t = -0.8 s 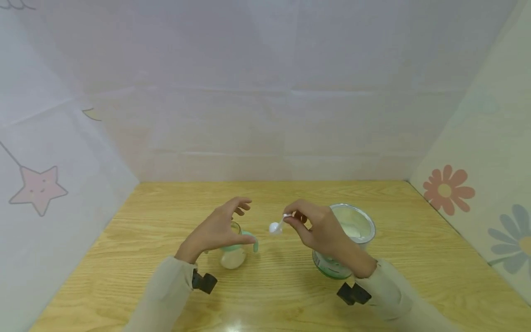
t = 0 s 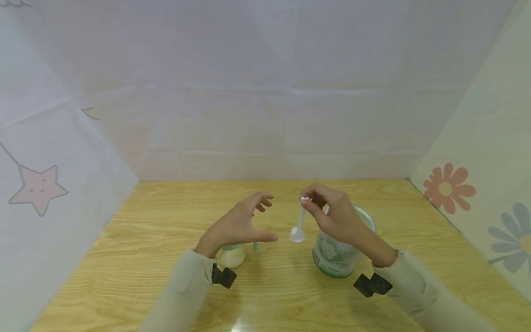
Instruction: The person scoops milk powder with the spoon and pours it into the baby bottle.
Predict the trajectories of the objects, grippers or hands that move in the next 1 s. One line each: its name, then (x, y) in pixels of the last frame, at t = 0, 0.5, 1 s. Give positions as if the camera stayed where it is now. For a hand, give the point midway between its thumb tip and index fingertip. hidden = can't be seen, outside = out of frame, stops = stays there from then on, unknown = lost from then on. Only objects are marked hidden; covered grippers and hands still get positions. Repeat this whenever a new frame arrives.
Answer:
white plastic measuring spoon: (300, 222) (312, 218) (329, 209)
left hand: (282, 217) (294, 218) (309, 222)
right hand: (307, 204) (317, 196) (334, 185)

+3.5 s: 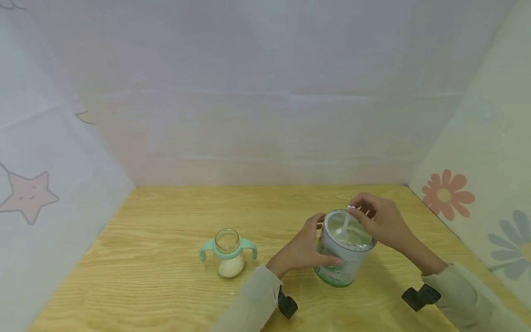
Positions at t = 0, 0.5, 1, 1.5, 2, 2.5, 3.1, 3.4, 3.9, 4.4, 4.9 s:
white plastic measuring spoon: (346, 224) (343, 226) (343, 228) (344, 228) (349, 228) (347, 230) (346, 233) (348, 233) (351, 233) stops
right hand: (356, 212) (354, 216) (354, 220) (354, 219) (359, 220) (358, 222) (349, 226) (352, 229) (356, 217) (357, 212) (362, 216)

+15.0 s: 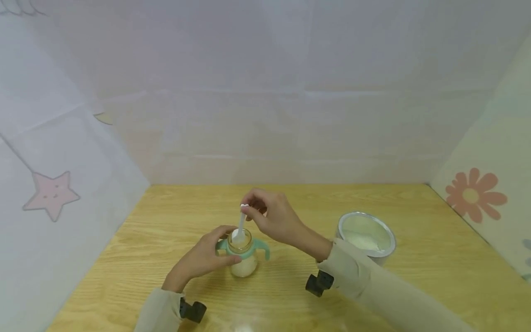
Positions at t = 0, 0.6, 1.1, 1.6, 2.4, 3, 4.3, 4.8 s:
white plastic measuring spoon: (241, 226) (243, 229) (244, 229) (243, 231) (246, 235) (246, 238) (248, 242) (249, 246)
right hand: (246, 211) (251, 216) (251, 221) (252, 227) (259, 236) (260, 242) (267, 257) (268, 259)

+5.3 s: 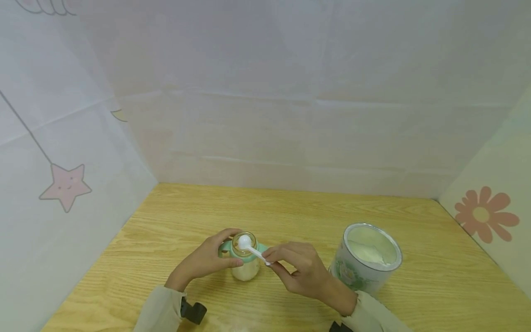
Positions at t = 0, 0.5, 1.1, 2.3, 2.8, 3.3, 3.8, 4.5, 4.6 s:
white plastic measuring spoon: (253, 249) (253, 249) (252, 245) (260, 243) (272, 240) (288, 236) (299, 237) (315, 240) (318, 240)
left hand: (249, 248) (248, 247) (249, 247) (259, 239) (266, 234) (277, 233) (291, 235) (310, 241) (312, 241)
right hand: (272, 264) (270, 261) (269, 258) (279, 255) (289, 252) (304, 241) (316, 235) (331, 230) (334, 229)

